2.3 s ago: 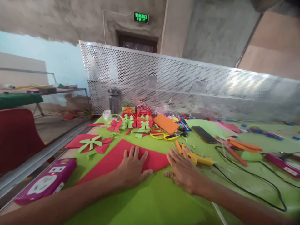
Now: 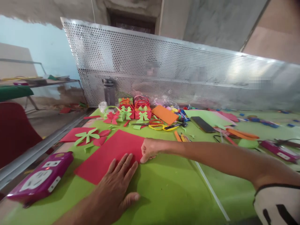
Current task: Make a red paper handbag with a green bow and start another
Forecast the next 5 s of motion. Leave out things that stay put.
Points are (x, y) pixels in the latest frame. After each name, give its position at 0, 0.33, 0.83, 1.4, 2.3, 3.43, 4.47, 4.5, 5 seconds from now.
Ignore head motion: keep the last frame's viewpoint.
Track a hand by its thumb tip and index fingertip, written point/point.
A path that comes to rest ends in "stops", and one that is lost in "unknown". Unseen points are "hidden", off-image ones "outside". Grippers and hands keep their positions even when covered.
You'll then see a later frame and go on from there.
red paper sheet: (117, 153) (119, 152) (121, 152) (123, 150) (134, 143) (132, 149) (138, 115) (137, 117) (141, 168)
left hand: (137, 200)/(139, 163) (137, 199)/(139, 163) (138, 199)/(139, 162) (136, 201)/(140, 163) (157, 157)/(154, 155) (109, 174)/(103, 185) (124, 122)/(121, 128) (124, 120)/(121, 127) (133, 145)/(128, 146)
right hand: (141, 165)/(147, 158) (153, 159)/(158, 154) (165, 143)/(165, 141) (166, 136)/(166, 134) (167, 154)/(169, 152) (167, 154)/(170, 153) (172, 135)/(175, 117) (172, 133)/(174, 116) (163, 145)/(156, 133)

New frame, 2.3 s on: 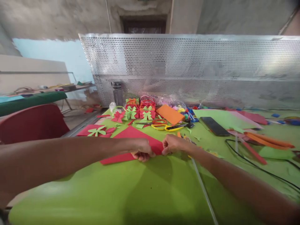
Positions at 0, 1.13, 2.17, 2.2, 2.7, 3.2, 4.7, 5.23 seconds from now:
red paper sheet: (134, 141) (131, 147) (133, 114) (131, 117) (137, 165) (133, 165) (132, 152) (134, 151)
left hand: (154, 156)/(152, 154) (108, 166)/(102, 175) (118, 120)/(116, 126) (118, 119)/(116, 125) (131, 142)/(127, 143) (129, 138)/(128, 141) (114, 169)/(113, 168) (117, 160)/(105, 168)
right hand: (164, 154)/(167, 153) (164, 154)/(168, 154) (165, 136)/(170, 117) (165, 133)/(170, 116) (161, 145)/(154, 133) (163, 147)/(154, 131) (150, 150)/(150, 149) (153, 148)/(156, 137)

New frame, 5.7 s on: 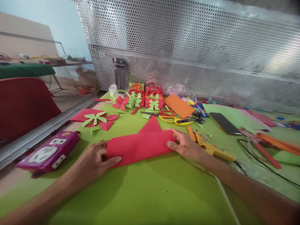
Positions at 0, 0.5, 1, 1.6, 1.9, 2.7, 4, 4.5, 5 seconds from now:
right hand: (165, 144)/(165, 130) (166, 146)/(166, 129) (165, 146)/(168, 130) (166, 146)/(168, 129) (166, 146)/(167, 130) (167, 145)/(167, 129) (168, 146)/(165, 131) (169, 149)/(152, 144) (163, 156)/(145, 154)

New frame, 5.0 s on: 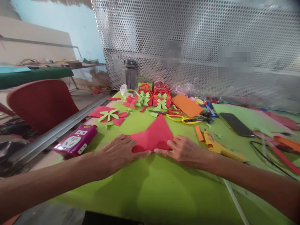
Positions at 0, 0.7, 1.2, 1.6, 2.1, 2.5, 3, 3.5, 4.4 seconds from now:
left hand: (123, 154)/(150, 152) (124, 156)/(149, 153) (107, 156)/(132, 156) (109, 158)/(127, 159) (147, 182)/(149, 155) (128, 178)/(133, 158) (107, 174)/(115, 162) (140, 178)/(146, 154) (145, 179)/(151, 156)
right hand: (169, 151)/(153, 148) (173, 151)/(159, 148) (190, 151)/(176, 147) (185, 146)/(173, 144) (156, 170)/(151, 153) (156, 171)/(151, 154) (156, 169)/(151, 153) (163, 166)/(160, 151) unknown

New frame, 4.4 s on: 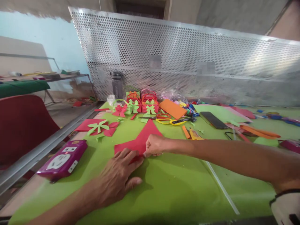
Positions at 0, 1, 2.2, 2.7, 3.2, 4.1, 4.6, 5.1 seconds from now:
red paper sheet: (142, 141) (144, 144) (144, 139) (139, 140) (138, 141) (138, 140) (133, 142) (133, 142)
yellow and black utility knife: (180, 121) (180, 121) (180, 121) (180, 121) (180, 121) (171, 117) (165, 114) (142, 137)
left hand: (144, 183)/(146, 161) (136, 172)/(143, 160) (140, 153)/(132, 157) unknown

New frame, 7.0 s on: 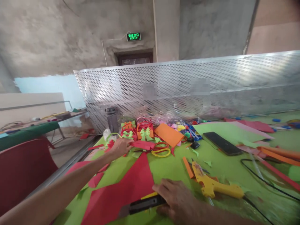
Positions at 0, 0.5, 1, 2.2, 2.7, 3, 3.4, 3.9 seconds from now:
red paper sheet: (124, 191) (124, 191) (124, 191) (124, 191) (129, 190) stops
yellow and black utility knife: (143, 204) (144, 204) (143, 204) (156, 169) (167, 166) (166, 167) (170, 175) (174, 183)
red paper handbag with green bow: (142, 145) (144, 141) (145, 137) stops
right hand: (159, 212)/(153, 194) (157, 214)/(155, 194) (159, 216)/(154, 194) (162, 184)/(161, 172) (177, 172)/(171, 161) (176, 172)/(169, 162) (179, 179)/(170, 169) (184, 185)/(173, 178)

